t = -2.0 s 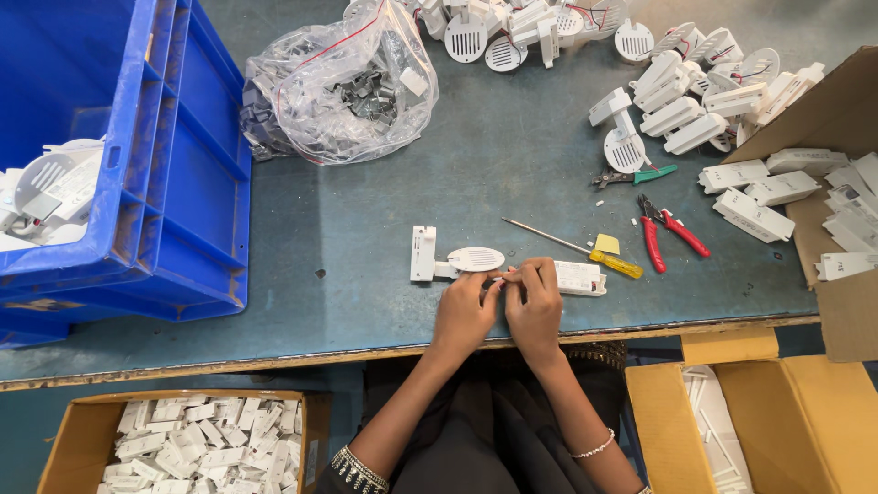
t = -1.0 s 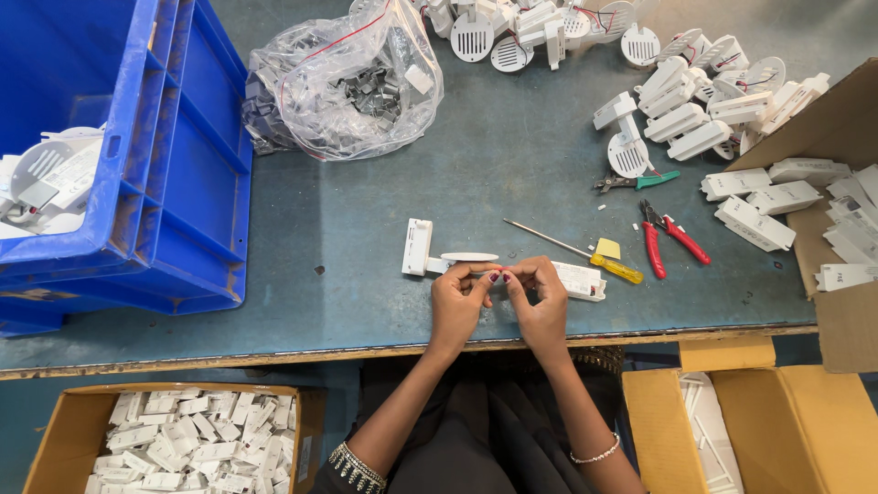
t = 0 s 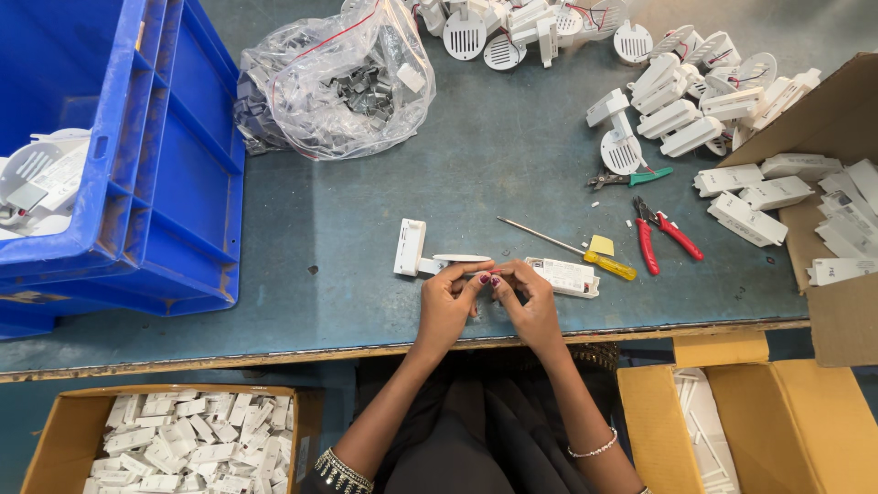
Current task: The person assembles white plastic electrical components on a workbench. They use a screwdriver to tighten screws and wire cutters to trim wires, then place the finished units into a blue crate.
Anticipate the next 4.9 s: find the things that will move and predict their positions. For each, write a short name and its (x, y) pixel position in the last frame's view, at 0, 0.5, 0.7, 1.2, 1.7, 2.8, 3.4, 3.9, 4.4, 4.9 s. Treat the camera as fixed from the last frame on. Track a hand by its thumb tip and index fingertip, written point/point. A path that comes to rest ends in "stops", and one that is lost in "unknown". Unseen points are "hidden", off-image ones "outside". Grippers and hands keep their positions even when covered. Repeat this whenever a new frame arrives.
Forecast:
white rectangular LED driver: (562, 277) (562, 277) (562, 277) (553, 274) (526, 295) stops
yellow-handled screwdriver: (576, 251) (576, 251) (576, 251) (576, 251) (576, 251) (589, 272) (560, 274) (560, 285) (555, 283) (548, 275)
left hand: (486, 277)/(490, 263) (485, 286)/(483, 280) (478, 288)/(478, 280) (476, 282)/(473, 276) (482, 285)/(477, 278) stops
right hand: (495, 281)/(490, 277) (502, 286)/(502, 294) (497, 288)/(499, 297) (540, 279)/(546, 263) (585, 270)/(593, 247) (717, 255)/(639, 294) (632, 261)/(608, 285) (639, 255)/(636, 296) (631, 258)/(633, 297) (612, 243)/(619, 286)

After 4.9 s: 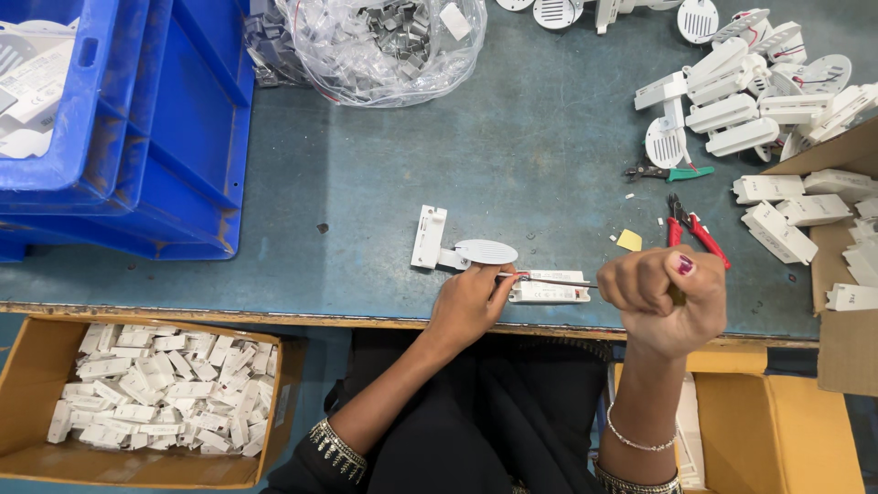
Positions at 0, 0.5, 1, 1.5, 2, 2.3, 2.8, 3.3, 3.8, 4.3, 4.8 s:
yellow-handled screwdriver: (610, 287) (613, 287) (612, 298) (636, 310) (619, 295) (619, 296) (637, 311) (559, 299) (559, 293) (559, 289) (621, 342)
left hand: (515, 279)/(508, 269) (517, 275)/(515, 274) (522, 281)/(520, 278) (522, 282)/(518, 275) (529, 281)/(521, 277) (530, 276)/(521, 272) (526, 272)/(520, 272) (521, 262)/(522, 267) (520, 269)/(519, 262) (514, 273)/(519, 265) (517, 282)/(514, 274)
right hand: (687, 262)/(679, 307) (690, 263)/(681, 306) (688, 274)/(674, 315) (736, 293)/(703, 331) (702, 266)/(689, 311) (702, 265)/(691, 312) (743, 300)/(726, 336) (527, 282)/(529, 272) (526, 275)/(531, 269) (530, 273)/(534, 271) (691, 281)/(670, 317)

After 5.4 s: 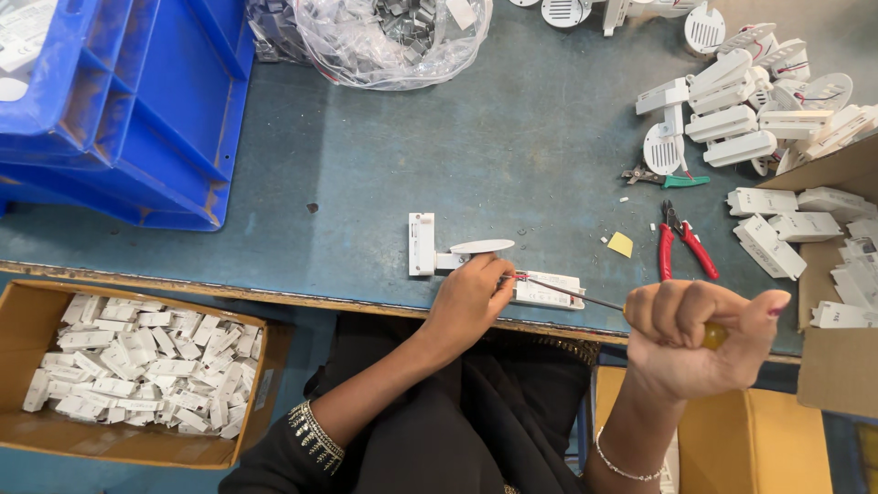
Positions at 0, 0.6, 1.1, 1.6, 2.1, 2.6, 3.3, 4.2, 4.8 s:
yellow-handled screwdriver: (630, 310) (612, 298) (616, 298) (607, 293) (608, 294) (608, 302) (616, 306) (605, 298) (602, 294)
right hand: (795, 309)/(704, 345) (741, 269)/(674, 328) (752, 269)/(680, 328) (724, 259)/(670, 321) (720, 252)/(675, 320) (718, 257)/(679, 320) (741, 271)/(685, 329) (698, 244)/(665, 304) (678, 226)/(657, 291)

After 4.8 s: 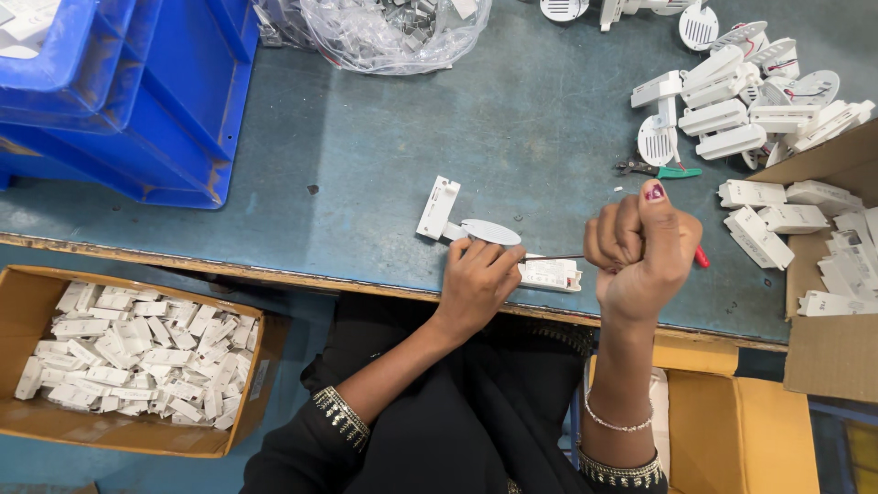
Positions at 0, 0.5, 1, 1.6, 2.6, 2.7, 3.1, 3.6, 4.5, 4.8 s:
white track adapter with round slotted disc: (461, 225) (458, 223) (459, 221) (463, 209) (472, 211) (478, 215) (486, 219) stops
yellow-handled screwdriver: (593, 257) (590, 258) (585, 263) (592, 263) (699, 300) (682, 293) (628, 236) stops
left hand: (515, 265)/(520, 247) (517, 268)/(516, 259) (512, 268)/(515, 257) (513, 258)/(511, 255) (520, 269)/(519, 265) (519, 275)/(522, 270) (464, 110)/(467, 84) (464, 66)/(466, 56) (528, 278)/(533, 274) (513, 287)/(538, 275)
right hand: (664, 188)/(644, 253) (655, 194)/(636, 258) (646, 208)/(625, 271) (662, 200)/(647, 256) (802, 339)/(755, 343) (771, 331)/(737, 334) (664, 272)/(678, 276) (661, 274)/(669, 277) (539, 286)/(541, 260) (543, 284)/(542, 260)

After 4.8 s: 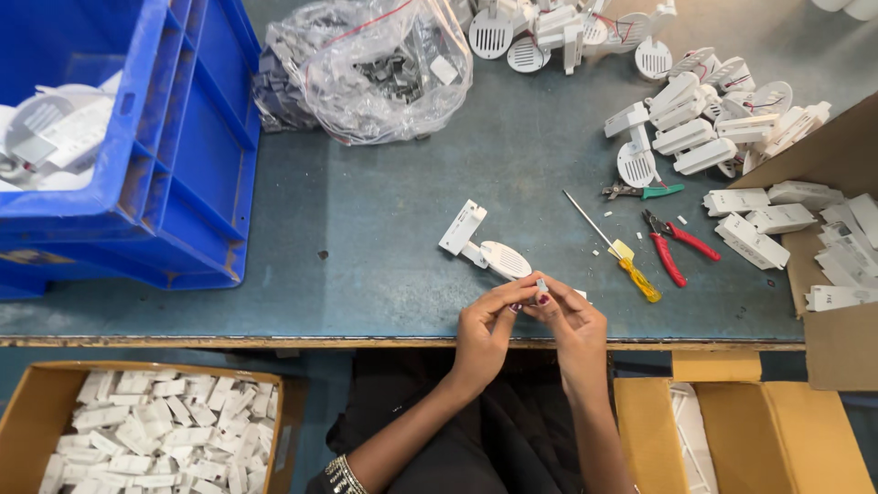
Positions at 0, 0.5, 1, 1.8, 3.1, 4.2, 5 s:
white track adapter with round slotted disc: (481, 247) (481, 244) (481, 239) (485, 243) (480, 256) (482, 264) (481, 272)
white rectangular LED driver: (560, 299) (544, 296) (541, 295) (535, 292) (549, 299) (551, 304) (552, 309)
small grey terminal cover: (542, 285) (562, 275) (541, 278) (529, 281) hidden hidden hidden
left hand: (516, 304)/(536, 289) (508, 292)/(518, 266) (513, 279)/(518, 249) (499, 284)/(506, 255) (519, 301)/(522, 282) (519, 314)/(524, 288) (532, 314)/(525, 299)
right hand: (543, 298)/(538, 277) (561, 289)/(567, 266) (543, 295)/(546, 266) (529, 291)/(525, 267) (529, 312)/(526, 298) (538, 320)/(539, 293) (535, 323)/(539, 299)

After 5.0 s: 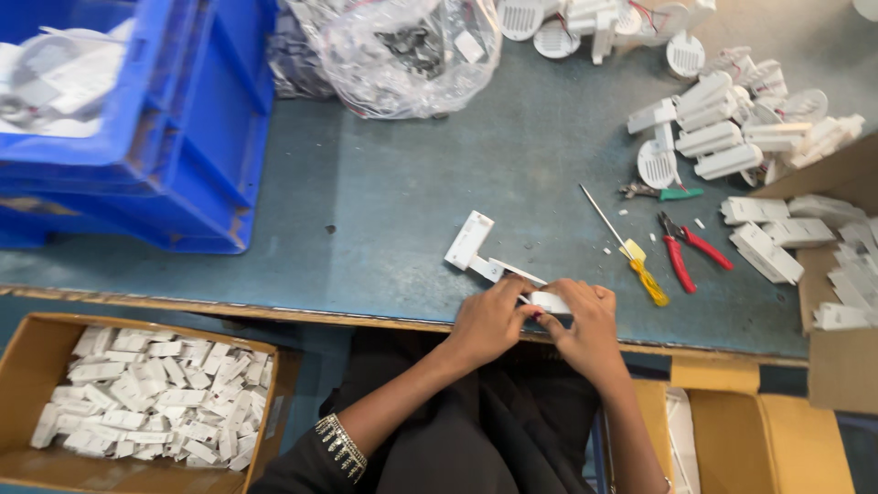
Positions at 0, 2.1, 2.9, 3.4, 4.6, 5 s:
white rectangular LED driver: (767, 254) (769, 287) (622, 292) (610, 281) (593, 273) (582, 290)
white track adapter with round slotted disc: (657, 141) (657, 141) (628, 132) (467, 143) (456, 208) (455, 209)
green-handled wire stripper: (660, 192) (660, 192) (667, 210) (660, 195) stops
right hand: (538, 316)/(545, 292) (753, 293)/(791, 291) (631, 295)/(634, 295) (605, 301)/(627, 280) (622, 296)/(581, 258) (592, 294)/(571, 263)

